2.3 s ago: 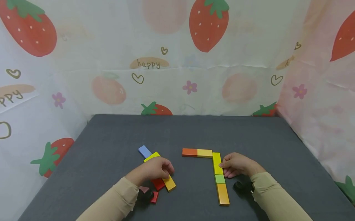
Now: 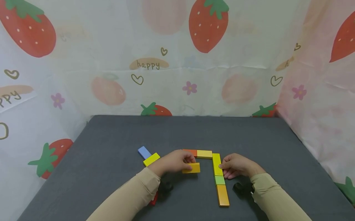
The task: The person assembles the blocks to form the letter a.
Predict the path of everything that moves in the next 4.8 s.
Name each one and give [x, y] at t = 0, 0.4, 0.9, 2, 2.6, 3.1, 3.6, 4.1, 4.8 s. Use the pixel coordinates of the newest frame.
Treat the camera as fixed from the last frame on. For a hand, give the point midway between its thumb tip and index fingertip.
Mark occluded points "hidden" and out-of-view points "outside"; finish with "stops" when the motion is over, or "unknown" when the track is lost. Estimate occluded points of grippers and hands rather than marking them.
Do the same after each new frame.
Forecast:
orange-yellow rectangular block: [191, 168] [200, 171] [205, 176] stops
left hand: [190, 163] [197, 166] [201, 169] [201, 169] [201, 169] [195, 163] [181, 158] [166, 156] [156, 161]

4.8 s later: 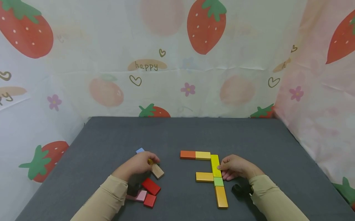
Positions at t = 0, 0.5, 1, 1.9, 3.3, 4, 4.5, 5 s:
natural wood block: [158, 171] [157, 171] [158, 171] [163, 171] [178, 172] [188, 175] stops
left hand: [155, 162] [155, 165] [156, 164] [159, 168] [175, 166] [184, 170] stops

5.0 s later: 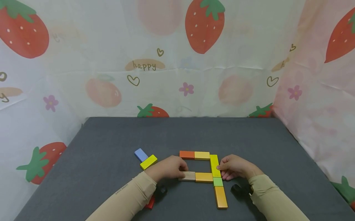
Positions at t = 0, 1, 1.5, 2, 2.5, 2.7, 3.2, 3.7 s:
bright yellow block: [149, 162] [149, 162] [149, 162] [149, 162] [150, 162] [152, 163] [154, 163] [159, 165]
left hand: [184, 171] [178, 165] [160, 155] [150, 156] [150, 158] [152, 159] [154, 158] [159, 158]

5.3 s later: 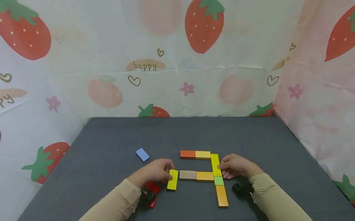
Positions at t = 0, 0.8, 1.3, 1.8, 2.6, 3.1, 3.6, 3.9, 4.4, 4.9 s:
left hand: [172, 171] [172, 174] [173, 175] [173, 175] [163, 167] [154, 172] [152, 177] [151, 180] [150, 180] [154, 179]

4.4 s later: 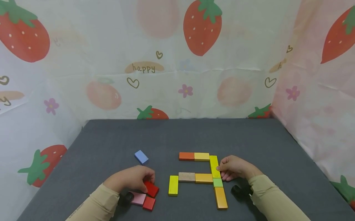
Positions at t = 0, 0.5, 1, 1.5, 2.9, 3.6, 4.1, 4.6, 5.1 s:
long red block: [151, 189] [154, 187] [158, 181] [166, 181] [180, 199] [181, 203] stops
left hand: [149, 183] [153, 181] [160, 176] [165, 174] [177, 190] [173, 198] [172, 198] stops

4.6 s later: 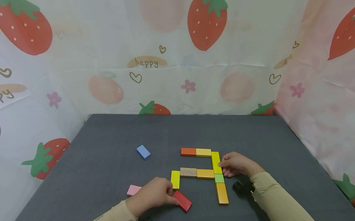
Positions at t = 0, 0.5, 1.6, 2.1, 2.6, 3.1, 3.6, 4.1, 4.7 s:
pink block: [134, 190] [134, 190] [134, 190] [134, 190] [143, 194] [142, 192] [166, 181] [194, 179] [206, 193]
left hand: [173, 195] [172, 194] [154, 181] [144, 186] [142, 188] [142, 184] [164, 174] [188, 172] [201, 184]

